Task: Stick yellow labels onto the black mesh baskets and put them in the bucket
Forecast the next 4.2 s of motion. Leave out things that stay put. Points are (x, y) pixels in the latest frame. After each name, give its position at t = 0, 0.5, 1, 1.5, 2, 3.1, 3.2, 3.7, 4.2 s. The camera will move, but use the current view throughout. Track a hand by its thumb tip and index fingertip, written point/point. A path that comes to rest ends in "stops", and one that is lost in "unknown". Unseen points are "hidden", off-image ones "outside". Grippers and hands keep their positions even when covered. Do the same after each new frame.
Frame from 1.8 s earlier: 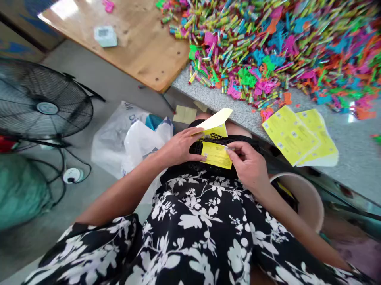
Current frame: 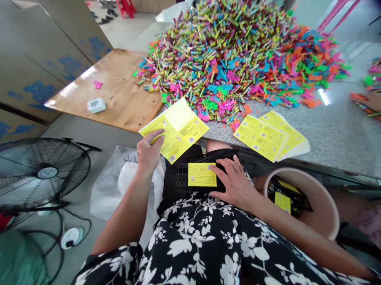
yellow label backing sheet: (175, 130) (186, 136) (184, 134) (195, 137) (205, 137) (198, 147) (197, 150) (177, 108) (200, 150)
yellow label: (202, 174) (196, 181) (218, 174) (240, 168) (211, 165) (287, 183) (302, 190) hidden hidden
black mesh basket: (205, 175) (202, 181) (307, 181) (237, 169) (210, 167) (285, 183) (304, 194) hidden hidden
yellow label: hidden hidden hidden hidden hidden hidden hidden (202, 106) (208, 132)
left hand: (163, 137)/(162, 131) (175, 142)/(174, 136) (176, 139)/(170, 132) (184, 141)/(187, 137) (179, 149)/(181, 162) (187, 159)/(187, 165) (187, 161)/(187, 164) (161, 135)/(162, 134) (186, 143)/(184, 129)
right hand: (211, 191)/(211, 167) (210, 200)/(204, 175) (309, 204)/(311, 181) (243, 198)/(254, 170) (221, 195)/(225, 164) (289, 175)/(288, 166) (295, 178)/(293, 175) (241, 147)/(241, 133) (207, 147)/(203, 147)

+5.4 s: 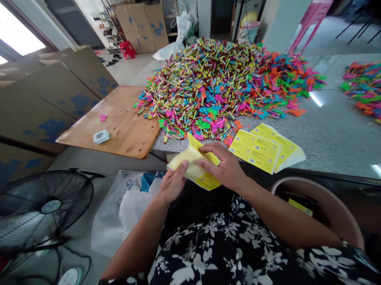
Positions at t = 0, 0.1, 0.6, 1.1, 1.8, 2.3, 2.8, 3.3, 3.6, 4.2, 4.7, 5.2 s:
yellow label backing sheet: (195, 165) (198, 172) (195, 168) (197, 168) (200, 170) (189, 158) (122, 184) (166, 224) (168, 221) (165, 213) (164, 225) (167, 233)
yellow label: (199, 147) (197, 150) (195, 151) (197, 150) (197, 152) (215, 136) (218, 172) (213, 171) (216, 168) (232, 155) (208, 189) (195, 202)
black mesh basket: (198, 199) (198, 199) (198, 199) (198, 199) (198, 199) (198, 199) (198, 199) (198, 195) (201, 194) (207, 195) (200, 202) (198, 211)
left hand: (187, 161)/(194, 152) (189, 162)/(195, 154) (189, 164)/(197, 155) (192, 165)/(197, 158) (191, 167)/(199, 157) (169, 153)/(169, 149) (133, 156)/(139, 174) (187, 191)/(181, 180) (188, 188)/(186, 188) (174, 193)/(186, 189) (179, 198)/(181, 196) (190, 202)/(185, 205)
right hand: (199, 160)/(199, 152) (198, 160)/(197, 156) (197, 162)/(196, 154) (199, 158)/(197, 153) (204, 150)/(201, 155) (228, 128)/(231, 140) (223, 183)/(216, 178) (227, 174)/(223, 171) (229, 171)/(227, 168) (247, 158)/(247, 157) (222, 189)/(217, 189) (207, 197)/(202, 201)

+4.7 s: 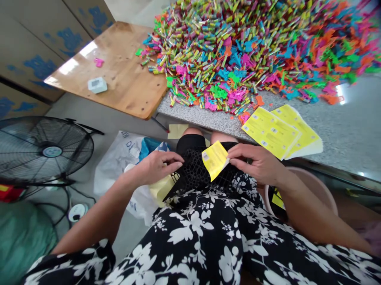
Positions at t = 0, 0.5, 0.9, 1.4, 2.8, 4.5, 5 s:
yellow label backing sheet: (162, 186) (165, 193) (166, 193) (167, 195) (171, 197) (161, 192) (139, 154)
yellow label: (215, 160) (196, 172) (199, 169) (200, 170) (204, 170) (209, 165) (285, 207)
black mesh basket: (205, 171) (203, 179) (204, 179) (205, 180) (208, 173) (210, 169) (286, 210)
left hand: (181, 164)/(182, 163) (191, 170)/(185, 172) (192, 167)/(187, 171) (193, 170)/(188, 173) (193, 171)/(187, 172) (188, 170)/(180, 167) (121, 101)/(128, 117)
right hand: (232, 162)/(226, 162) (212, 168)/(206, 171) (215, 164)/(209, 167) (214, 164)/(209, 165) (216, 168)/(210, 162) (219, 188)/(219, 169) unknown

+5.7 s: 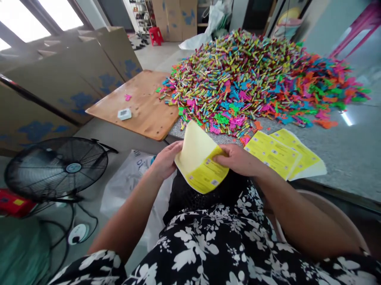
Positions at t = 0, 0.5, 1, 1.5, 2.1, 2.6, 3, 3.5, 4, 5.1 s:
yellow label backing sheet: (201, 158) (205, 165) (211, 173) (210, 168) (204, 167) (206, 178) (199, 168) (165, 162) (185, 172) (188, 173)
yellow label: hidden (210, 148) (205, 146) (209, 145) (210, 147) (205, 146) (212, 146) (222, 161) (199, 186) (201, 188)
black mesh basket: (206, 185) (206, 185) (206, 185) (206, 185) (206, 185) (206, 185) (206, 185) (206, 185) (197, 190) (200, 190)
yellow label: hidden hidden hidden hidden hidden hidden (213, 166) (173, 156) (191, 165) (194, 166)
left hand: (183, 143)/(187, 144) (204, 162)/(203, 165) (206, 163)/(208, 159) (202, 165)/(206, 156) (199, 162)/(202, 152) (206, 167)/(206, 165) (195, 165)/(194, 161) (156, 159)/(163, 150) (188, 181)/(185, 170) (193, 189)/(189, 170)
right hand: (213, 160)/(208, 160) (212, 152)/(208, 147) (203, 155)/(202, 153) (210, 149)/(209, 148) (212, 145)/(212, 151) (205, 156)/(206, 160) (222, 140)/(227, 148) (235, 165)/(232, 163) (212, 188)/(208, 187) (210, 188)/(205, 188)

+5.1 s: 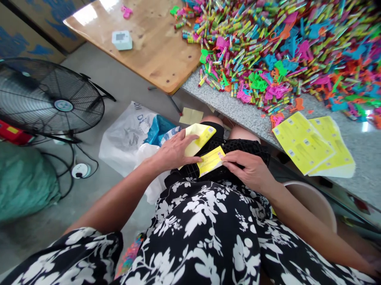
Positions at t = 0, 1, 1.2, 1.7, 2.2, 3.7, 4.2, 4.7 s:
yellow label backing sheet: (197, 140) (198, 140) (197, 139) (198, 139) (198, 137) (207, 144) (195, 137) (209, 132)
yellow label: (211, 161) (210, 162) (214, 162) (218, 161) (212, 157) (212, 160) (237, 162) (313, 216)
black mesh basket: (214, 164) (223, 163) (225, 163) (227, 163) (224, 159) (223, 163) (241, 163) (319, 218)
yellow label: (206, 134) (207, 134) (207, 134) (207, 134) (207, 131) (214, 139) (210, 122) (224, 119)
left hand: (201, 160)/(198, 138) (202, 156)/(198, 137) (201, 155)/(197, 136) (201, 155)/(197, 136) (204, 156)/(199, 133) (207, 172)/(209, 143) (188, 136)/(185, 126) (206, 131)/(201, 117)
right hand: (225, 164)/(219, 162) (210, 183)/(210, 157) (219, 180)/(226, 154) (230, 180)/(237, 152) (223, 175)/(227, 147) (216, 171)/(224, 146) (254, 184)/(266, 154) unknown

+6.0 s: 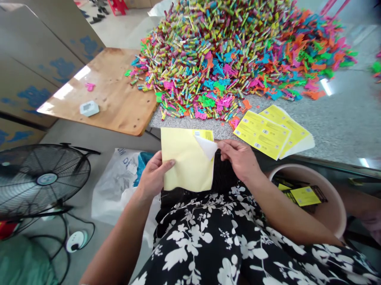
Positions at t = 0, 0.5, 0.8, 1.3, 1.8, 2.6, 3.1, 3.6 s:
yellow label backing sheet: (187, 159) (138, 171) (148, 184) (159, 189) (136, 184) (158, 207) (161, 212) (166, 213)
yellow label: (205, 144) (227, 144) (210, 164) (219, 154) (252, 142) (211, 177) (205, 181) (204, 181)
black mesh basket: (208, 179) (208, 179) (208, 179) (213, 176) (203, 170) (211, 177) stops
left hand: (175, 162)/(174, 153) (134, 154)/(133, 162) (174, 171)/(174, 163) (198, 196)/(201, 174) (183, 178)/(191, 168) (185, 178)/(187, 162) (191, 180)/(191, 165) (191, 175)/(193, 167)
right hand: (217, 144)/(216, 146) (237, 156)/(233, 153) (228, 177)/(222, 175) (236, 166)/(234, 166) (273, 152)/(269, 151) (231, 192)/(224, 189) (222, 195)/(216, 193) (219, 194)/(215, 193)

